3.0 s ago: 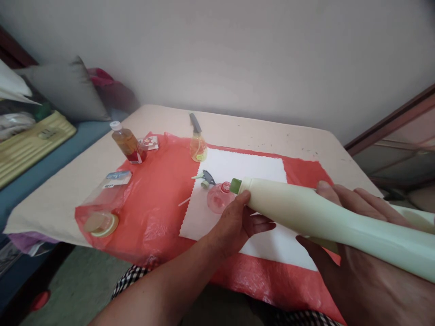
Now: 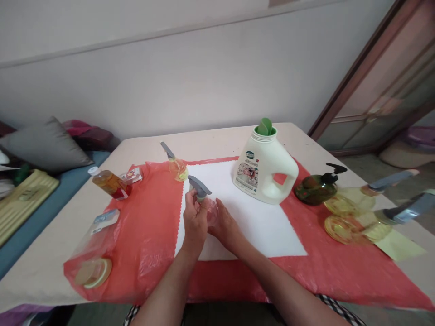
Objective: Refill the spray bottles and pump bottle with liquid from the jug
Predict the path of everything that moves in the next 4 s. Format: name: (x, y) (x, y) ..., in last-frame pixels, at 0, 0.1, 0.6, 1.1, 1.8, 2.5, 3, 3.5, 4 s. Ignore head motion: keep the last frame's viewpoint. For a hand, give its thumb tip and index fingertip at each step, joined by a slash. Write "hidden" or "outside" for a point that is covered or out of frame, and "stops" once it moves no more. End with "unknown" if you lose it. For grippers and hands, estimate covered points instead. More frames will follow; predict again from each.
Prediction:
clear pink spray bottle: (211, 214) (212, 214) (210, 206) (216, 213) (213, 209) stops
grey trigger spray head with tube: (199, 187) (200, 187) (175, 181) (185, 181) (179, 182) (176, 182) (180, 180) stops
left hand: (208, 197)/(203, 192) (208, 197)/(203, 192) (184, 187)/(184, 180) (193, 189)/(195, 183) (187, 188)/(188, 183) (185, 186)/(184, 181) (186, 186)/(186, 181) (186, 187)/(185, 180) (185, 187)/(186, 184)
right hand: (207, 228)/(215, 198) (205, 226)/(214, 198) (209, 222)/(224, 195) (233, 203)/(223, 201) (233, 201)/(221, 198) (226, 208)/(223, 200) (231, 201)/(214, 207) (224, 209)/(221, 196) (229, 203)/(214, 212)

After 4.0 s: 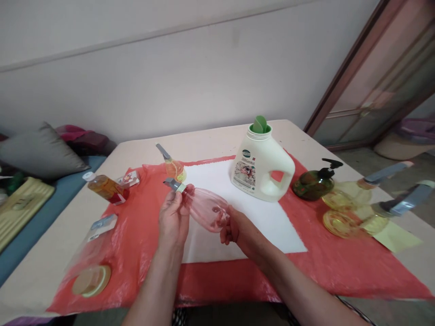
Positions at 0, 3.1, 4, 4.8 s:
clear pink spray bottle: (208, 208) (298, 204) stops
grey trigger spray head with tube: (174, 185) (323, 181) stops
ribbed clear yellow spray bottle: (175, 169) (170, 174) (205, 224) (205, 213)
grey trigger spray head with tube: (164, 152) (167, 155) (173, 187) (168, 188)
left hand: (181, 189)/(183, 186) (123, 192)/(127, 193) (185, 190)/(198, 194) (171, 188)/(183, 191)
right hand: (226, 203)/(212, 213) (167, 175)/(174, 165) (227, 207)/(205, 219) (213, 233)/(217, 203)

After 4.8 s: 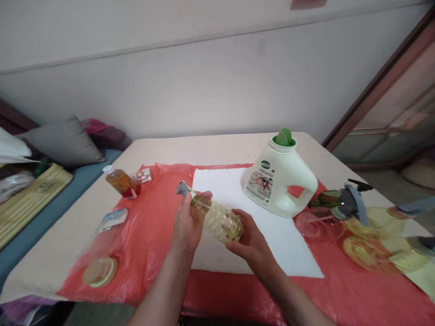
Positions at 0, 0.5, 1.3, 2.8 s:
ribbed clear yellow spray bottle: (222, 222) (226, 218) (233, 210) hidden
grey trigger spray head with tube: (185, 190) (155, 192) (203, 203) (201, 211)
left hand: (188, 191)/(198, 195) (157, 185)/(168, 189) (204, 209)/(201, 205) (255, 242)/(227, 199)
right hand: (227, 244)/(231, 212) (234, 231)/(238, 213) (229, 234)/(238, 205) unknown

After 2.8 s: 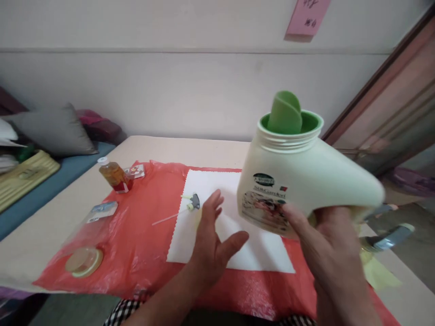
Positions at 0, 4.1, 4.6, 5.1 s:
left hand: (238, 229)/(218, 194) (217, 212)/(234, 208) stops

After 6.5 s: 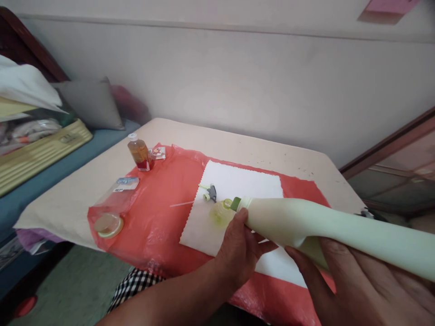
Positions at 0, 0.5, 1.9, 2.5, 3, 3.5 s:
right hand: (299, 253)/(309, 222) (299, 248)/(310, 218) (301, 253)/(301, 225) (300, 251)/(302, 218) (289, 251)/(294, 221) (283, 250)/(296, 219)

